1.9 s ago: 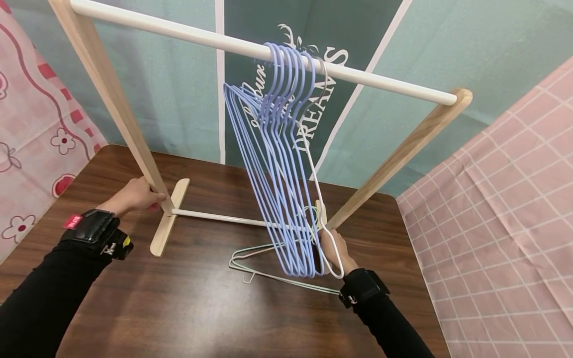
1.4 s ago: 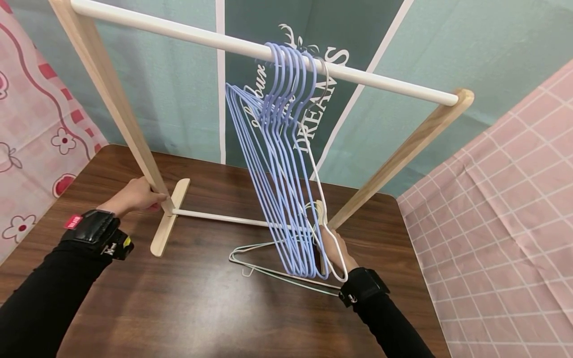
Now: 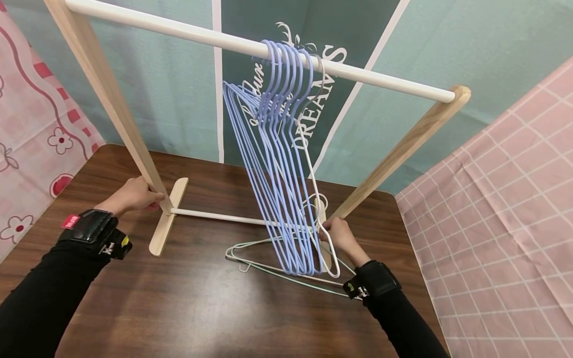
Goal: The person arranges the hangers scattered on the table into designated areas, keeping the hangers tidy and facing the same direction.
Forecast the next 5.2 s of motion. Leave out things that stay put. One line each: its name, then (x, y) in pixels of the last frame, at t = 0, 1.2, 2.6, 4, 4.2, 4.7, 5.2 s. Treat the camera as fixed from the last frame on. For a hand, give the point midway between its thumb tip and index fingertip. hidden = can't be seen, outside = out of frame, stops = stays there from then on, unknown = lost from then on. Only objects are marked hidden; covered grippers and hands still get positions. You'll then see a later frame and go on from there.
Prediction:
beige hanger: (297, 260) (301, 260) (308, 259) (308, 255) (309, 251) (316, 243) (319, 239)
right hand: (330, 238) (329, 245) (336, 252) (326, 246) (327, 243) (330, 234) (333, 227)

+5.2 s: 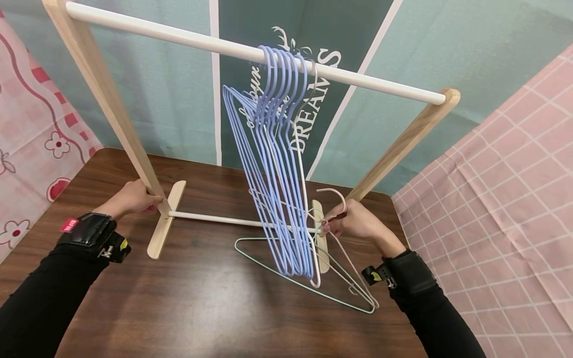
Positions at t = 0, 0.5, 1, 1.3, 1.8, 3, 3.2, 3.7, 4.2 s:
beige hanger: (316, 239) (320, 234) (323, 229) (323, 222) (323, 210) (333, 194) (333, 191) (335, 179) hidden
right hand: (330, 227) (332, 222) (333, 215) (334, 208) (333, 192) (346, 171) (348, 168) (349, 155) unknown

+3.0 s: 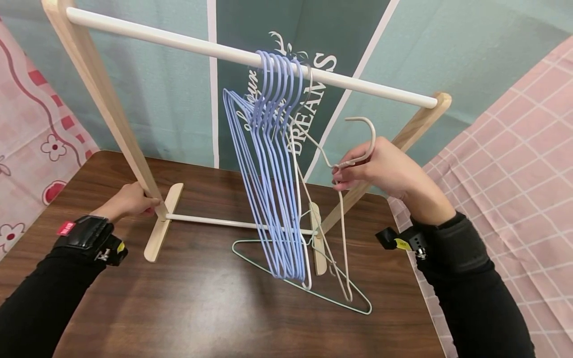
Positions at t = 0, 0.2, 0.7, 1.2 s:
beige hanger: (329, 195) (329, 192) (331, 181) hidden
right hand: (342, 173) (343, 170) (344, 157) unknown

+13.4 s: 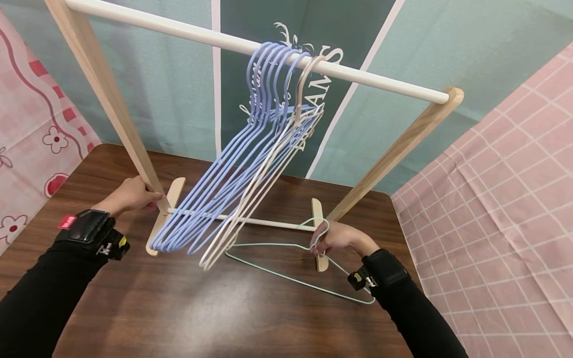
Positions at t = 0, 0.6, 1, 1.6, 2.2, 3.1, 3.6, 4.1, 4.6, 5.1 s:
mint green hanger: (303, 264) (308, 256) (311, 255) (314, 251) (318, 241) (326, 222) (326, 215) (326, 206) (328, 198) (331, 192)
right hand: (320, 255) (322, 257) (324, 256) (329, 247) (334, 234) (340, 219) (342, 213) (341, 204) (344, 193) (348, 186)

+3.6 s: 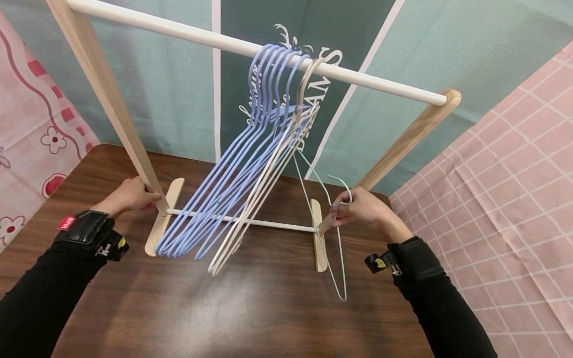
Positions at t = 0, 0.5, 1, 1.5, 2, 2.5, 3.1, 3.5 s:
mint green hanger: (326, 216) (326, 206) (328, 198) (331, 193) (337, 190) (335, 185) (337, 179) (341, 173)
right hand: (341, 213) (340, 204) (343, 193) (348, 187) (353, 183) (350, 177) (354, 173) (359, 166)

